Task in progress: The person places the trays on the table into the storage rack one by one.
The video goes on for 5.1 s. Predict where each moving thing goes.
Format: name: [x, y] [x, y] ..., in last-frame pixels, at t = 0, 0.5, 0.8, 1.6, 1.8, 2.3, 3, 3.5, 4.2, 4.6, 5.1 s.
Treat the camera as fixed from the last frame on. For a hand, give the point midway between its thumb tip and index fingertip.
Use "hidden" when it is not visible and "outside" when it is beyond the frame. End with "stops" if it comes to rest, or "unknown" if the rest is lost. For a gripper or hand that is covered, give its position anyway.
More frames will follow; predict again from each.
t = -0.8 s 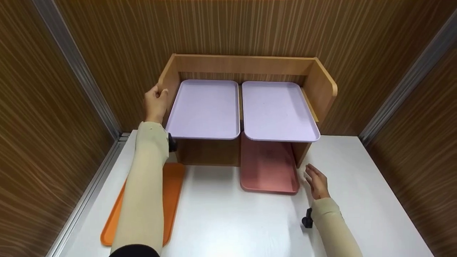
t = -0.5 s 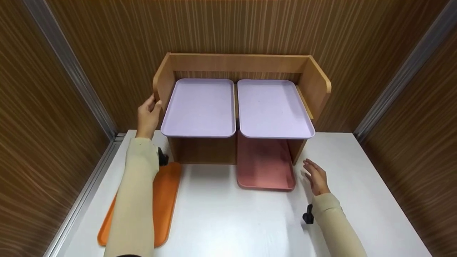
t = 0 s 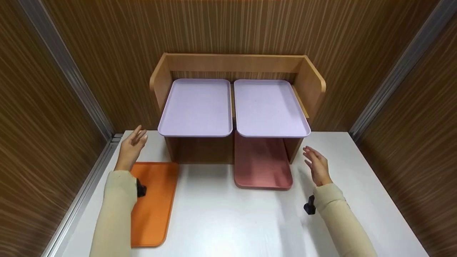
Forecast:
orange tray: [142, 203] [142, 203] [142, 203] [142, 203] [142, 203] [142, 203] [140, 202] [142, 199] [165, 200] [178, 199] [192, 184]
left hand: [148, 129] [129, 158] [126, 175] [115, 199] [114, 202] [113, 206] [112, 205] [115, 204] [138, 197] [150, 195] [165, 183]
right hand: [311, 146] [319, 126] [326, 113] [327, 84] [327, 81] [321, 85] stops

